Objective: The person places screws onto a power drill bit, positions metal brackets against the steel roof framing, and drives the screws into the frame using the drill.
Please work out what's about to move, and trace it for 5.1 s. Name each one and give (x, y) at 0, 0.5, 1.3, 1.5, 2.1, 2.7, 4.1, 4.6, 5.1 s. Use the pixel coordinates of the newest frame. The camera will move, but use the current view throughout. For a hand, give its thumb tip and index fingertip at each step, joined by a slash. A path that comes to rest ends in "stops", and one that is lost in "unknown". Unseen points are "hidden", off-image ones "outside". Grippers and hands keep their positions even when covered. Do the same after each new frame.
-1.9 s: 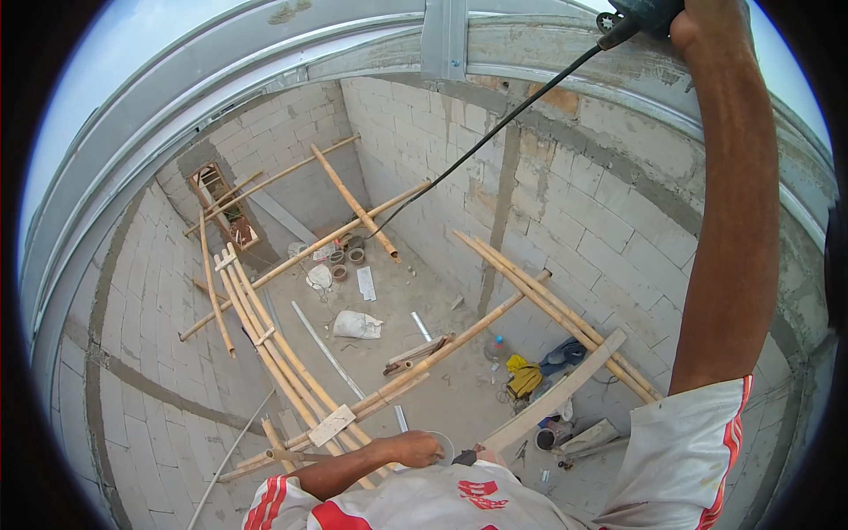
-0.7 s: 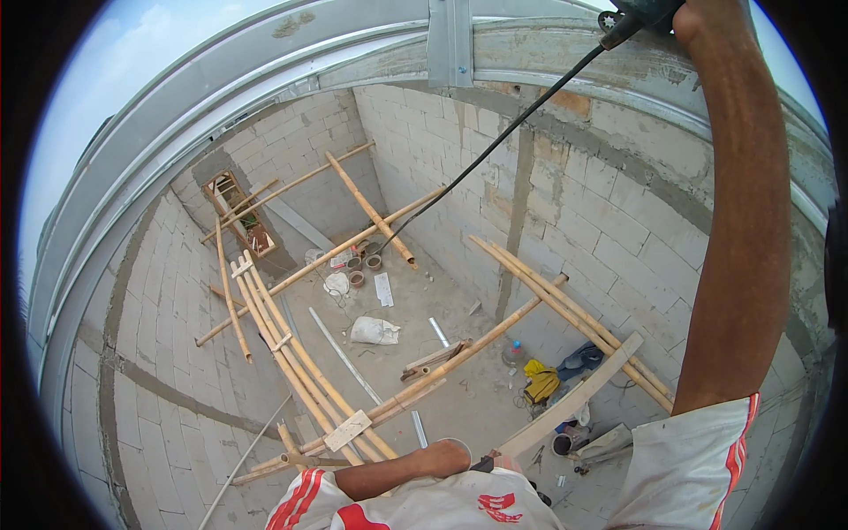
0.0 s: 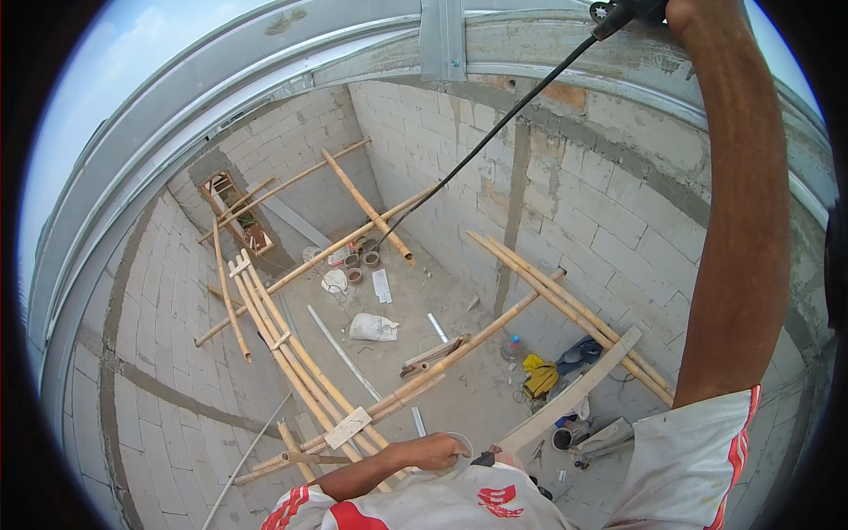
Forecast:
dark teal corded power drill: (639, 8) outside outside outside outside outside (588, 54) (592, 35) (590, 33)
small silver screw: hidden (351, 242) outside outside outside outside (420, 10) stops
left hand: (452, 460)/(467, 456) (363, 245)/(362, 226) outside outside outside outside (366, 10)/outside (288, 42)/(306, 30) (312, 23)/(269, 26)

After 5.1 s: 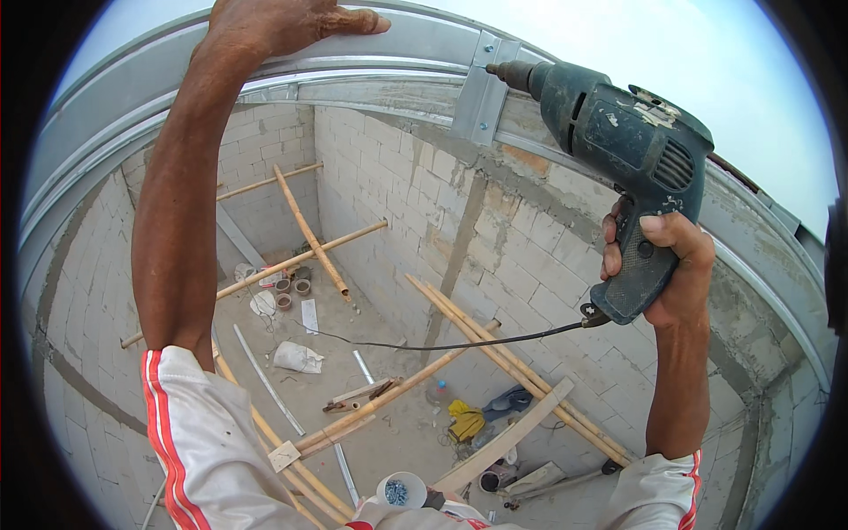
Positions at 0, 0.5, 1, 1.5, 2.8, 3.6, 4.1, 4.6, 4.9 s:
dark teal corded power drill: (629, 138) (631, 133) (637, 119) (636, 115) (636, 115) (636, 112) (635, 116) stops
right hand: (655, 220)/(618, 204) (655, 218)/(622, 207) (664, 207)/(637, 199) (663, 207)/(635, 193) (664, 205)/(635, 190) (663, 201)/(631, 180) (662, 204)/(632, 197) stops

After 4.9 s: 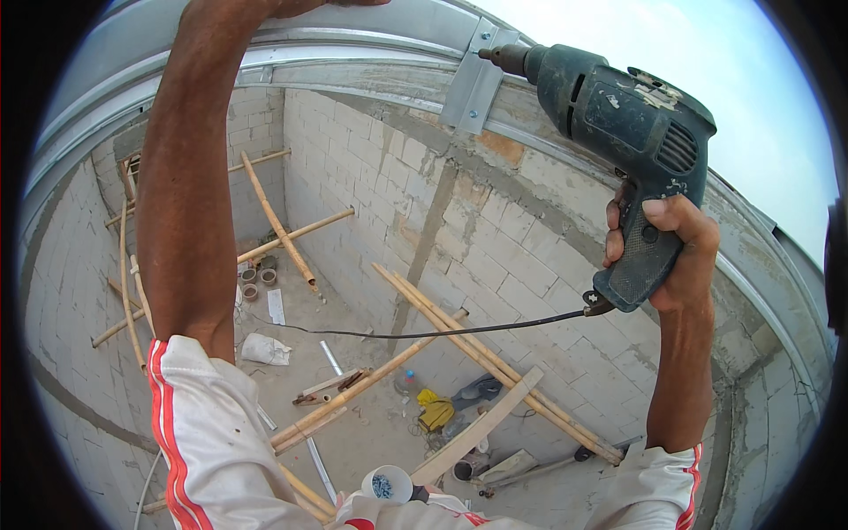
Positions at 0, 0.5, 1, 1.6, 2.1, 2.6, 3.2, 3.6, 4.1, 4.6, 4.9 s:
dark teal corded power drill: (633, 119) (636, 121) (626, 123) (619, 119) (634, 209) (599, 338) (486, 420) (463, 459) (443, 456) (439, 453) (418, 460)
right hand: (656, 205)/(621, 196) (655, 210)/(623, 192) (644, 213)/(614, 191) (627, 205)/(596, 186) (629, 316)/(602, 260) (588, 428)/(557, 379) (506, 450)/(486, 444) (483, 472)/(469, 474) (460, 466)/(448, 468) (449, 465)/(439, 466) (415, 471)/(405, 468)

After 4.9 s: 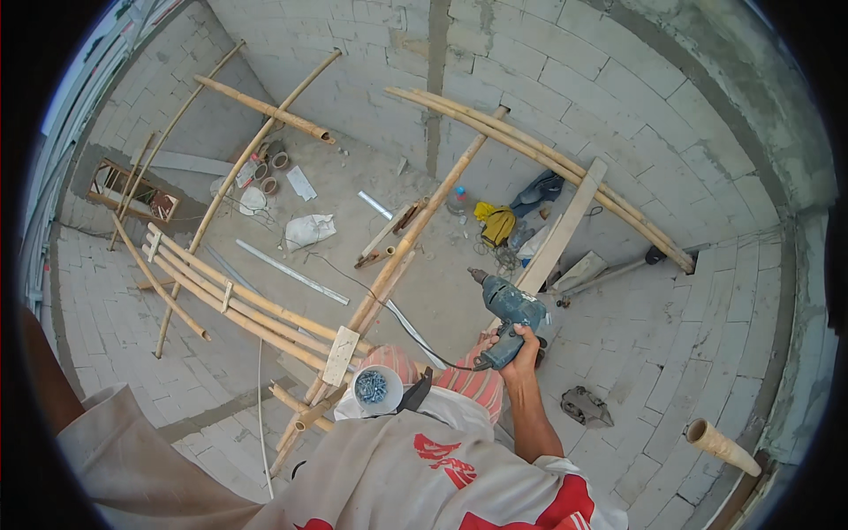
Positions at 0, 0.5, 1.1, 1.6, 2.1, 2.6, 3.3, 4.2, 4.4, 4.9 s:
dark teal corded power drill: (515, 310) (457, 341) (465, 329) (512, 359) (487, 384) (498, 405) (488, 385) (487, 371) (486, 370) (503, 382)
left hand: (358, 378)/(328, 354) (336, 312)/(321, 282) (428, 319)/(420, 281) (447, 302)/(439, 261) outside/(135, 472) (335, 404)/(335, 394) (355, 410)/(351, 401) (370, 420)/(373, 414) (340, 357)/(352, 345) (303, 210)/(321, 212)
right hand: (516, 327)/(502, 325) (450, 356)/(446, 350) (457, 343)/(452, 337) (494, 370)/(487, 366) (469, 396)/(464, 391) (486, 424)/(478, 412) (481, 408)/(471, 397) (485, 394)/(475, 384) (486, 402)/(474, 388) (494, 457)/(468, 415)

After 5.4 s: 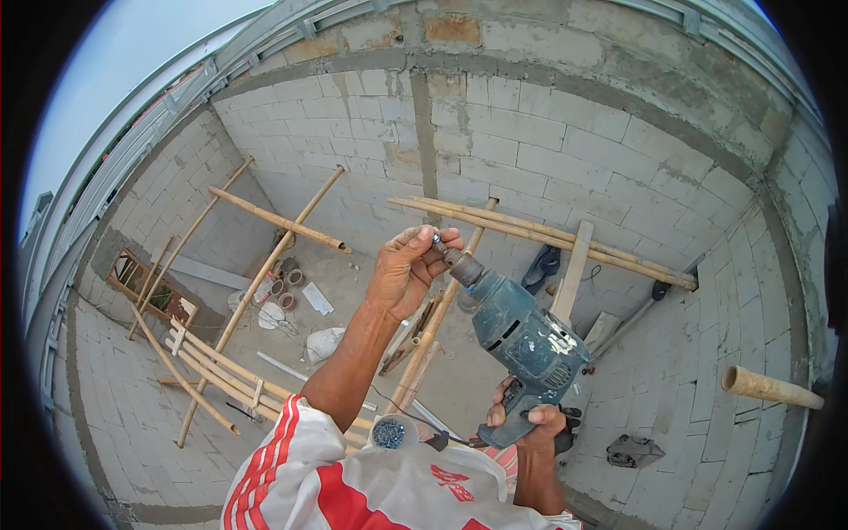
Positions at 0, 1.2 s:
dark teal corded power drill: (527, 339) (571, 319)
small silver screw: (436, 238) (491, 190)
left hand: (423, 233)/(435, 236) (483, 216)/(508, 217)
right hand: (535, 415)/(508, 373) (555, 403)/(540, 353)

